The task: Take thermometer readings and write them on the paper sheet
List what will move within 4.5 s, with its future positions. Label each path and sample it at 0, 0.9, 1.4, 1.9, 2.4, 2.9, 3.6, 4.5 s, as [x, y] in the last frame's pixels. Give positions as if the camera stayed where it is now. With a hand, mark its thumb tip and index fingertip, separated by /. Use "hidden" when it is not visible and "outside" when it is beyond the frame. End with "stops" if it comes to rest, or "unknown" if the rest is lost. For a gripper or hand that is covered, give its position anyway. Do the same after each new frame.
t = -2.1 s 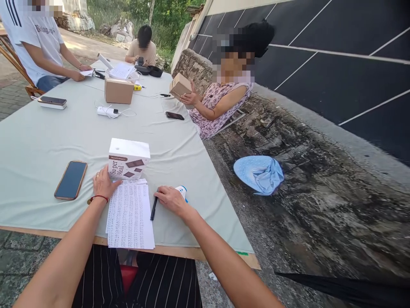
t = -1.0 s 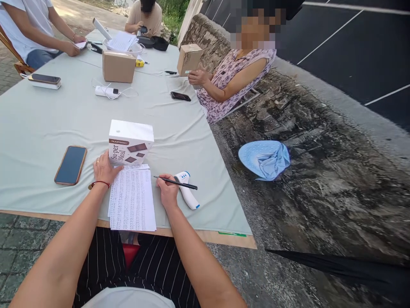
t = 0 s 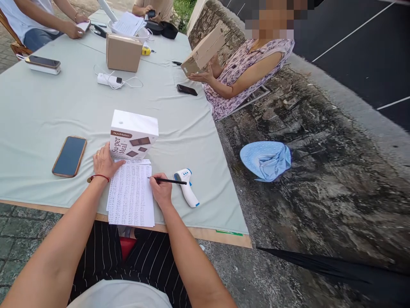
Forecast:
black pen: [168, 181] [171, 182] [169, 182] [169, 182] [170, 181] [169, 182] [168, 181] [158, 181]
right hand: [152, 178]/[152, 180] [153, 178]/[154, 180] [153, 178]/[153, 180] [153, 179]/[153, 180] [154, 179]/[154, 180] [153, 179]/[153, 181] [154, 179]/[154, 181] [164, 177]/[153, 167]

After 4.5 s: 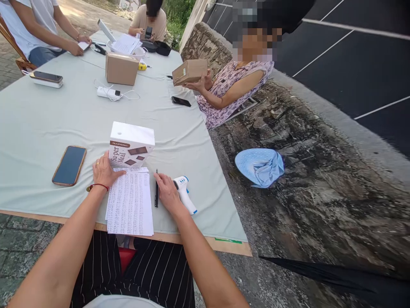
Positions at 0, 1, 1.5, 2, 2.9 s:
white and blue infrared thermometer: [184, 194] [152, 175] [141, 172] [143, 171] [177, 185]
white Super Meal box: [131, 146] [129, 143] [133, 146] [134, 146] [124, 140]
left hand: [124, 172]/[110, 154] [115, 156]/[114, 152] [116, 157]/[113, 152] [121, 160]/[114, 152] [115, 158]/[103, 146]
right hand: [163, 186]/[151, 175] [149, 179]/[144, 182] [139, 173]/[136, 176] [139, 173]/[137, 176] [169, 191]/[162, 190]

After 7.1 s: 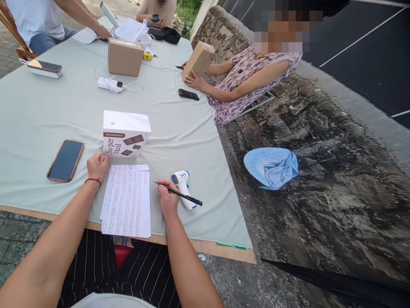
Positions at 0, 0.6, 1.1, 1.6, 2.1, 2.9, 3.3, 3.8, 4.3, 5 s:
black pen: [179, 193] [169, 191] [167, 191] [167, 191] [168, 190] [168, 191] [174, 193] [173, 197] [151, 186] [151, 186]
white and blue infrared thermometer: [183, 188] [183, 188] [183, 188] [183, 188] [183, 188] [183, 188] [183, 188] [183, 188] [183, 188] [147, 157]
left hand: [104, 159]/[98, 163] [108, 161]/[103, 164] [109, 162]/[104, 164] [109, 161]/[104, 164] [109, 162]/[104, 164] [109, 161]/[104, 165] [108, 161]/[103, 164] [105, 156]/[102, 156] [116, 155]/[108, 138] [112, 150]/[111, 147]
right hand: [160, 185]/[157, 183] [151, 187]/[151, 189] [150, 187]/[151, 189] [151, 187]/[151, 189] [151, 187]/[152, 190] [153, 187]/[153, 190] [157, 185]/[157, 187] [162, 187]/[159, 184] [163, 187]/[159, 174] [145, 163]/[139, 170]

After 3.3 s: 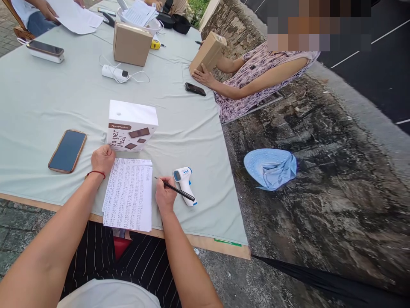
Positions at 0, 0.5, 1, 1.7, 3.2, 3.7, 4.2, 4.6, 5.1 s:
black pen: [176, 189] [175, 193] [152, 181] [152, 181] [152, 181] [152, 181] [152, 181] [153, 181] [170, 186]
white and blue infrared thermometer: [185, 185] [185, 185] [185, 185] [153, 151] [165, 163] [191, 178] [181, 178] [183, 183] [183, 183]
left hand: [110, 154]/[105, 157] [107, 149]/[104, 148] [119, 148]/[110, 130] [115, 143]/[113, 140] [114, 143]/[104, 130] [115, 143]/[107, 130] [112, 143]/[112, 132] [125, 163]/[106, 124] [123, 156]/[107, 128]
right hand: [160, 180]/[159, 182] [164, 182]/[161, 179] [164, 182]/[161, 169] [150, 157]/[142, 164] [159, 169]/[155, 170] [182, 184]/[172, 181] [176, 180]/[184, 177] [153, 175]/[156, 168] [161, 175]/[161, 172]

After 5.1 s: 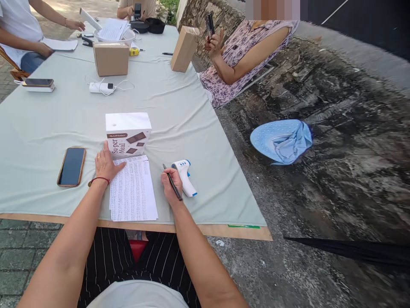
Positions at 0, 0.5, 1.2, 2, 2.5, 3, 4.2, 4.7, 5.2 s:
black pen: [172, 183] [168, 178] [163, 179] [162, 178] [163, 178] [164, 179] [152, 180] stops
white and blue infrared thermometer: [185, 176] [185, 176] [185, 176] [185, 176] [185, 176] [185, 176] [185, 176] [171, 161] [137, 155]
right hand: [162, 174]/[162, 171] [153, 176]/[152, 176] [152, 177]/[152, 179] [153, 178]/[152, 179] [153, 178]/[153, 179] [155, 177]/[155, 179] [169, 175]/[163, 165] [167, 166]/[164, 169] [136, 156]/[133, 162]

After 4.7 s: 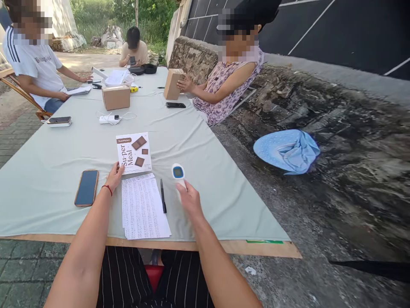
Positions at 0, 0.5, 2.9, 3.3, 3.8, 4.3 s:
black pen: [163, 196] [163, 196] [165, 196] [175, 193] [183, 196] [178, 196]
white and blue infrared thermometer: [179, 177] [146, 174] [200, 197] stops
white Super Meal box: [134, 154] [135, 153] [141, 159] stops
left hand: [124, 164]/[122, 161] [125, 165]/[125, 160] [134, 181]/[122, 161] [134, 180]/[123, 162] [139, 185]/[125, 163] [139, 184]/[125, 163]
right hand: [175, 183]/[173, 186] [145, 174]/[143, 180] [165, 189]/[167, 183] [172, 189]/[170, 181] [167, 195]/[166, 194] [164, 196]/[164, 197]

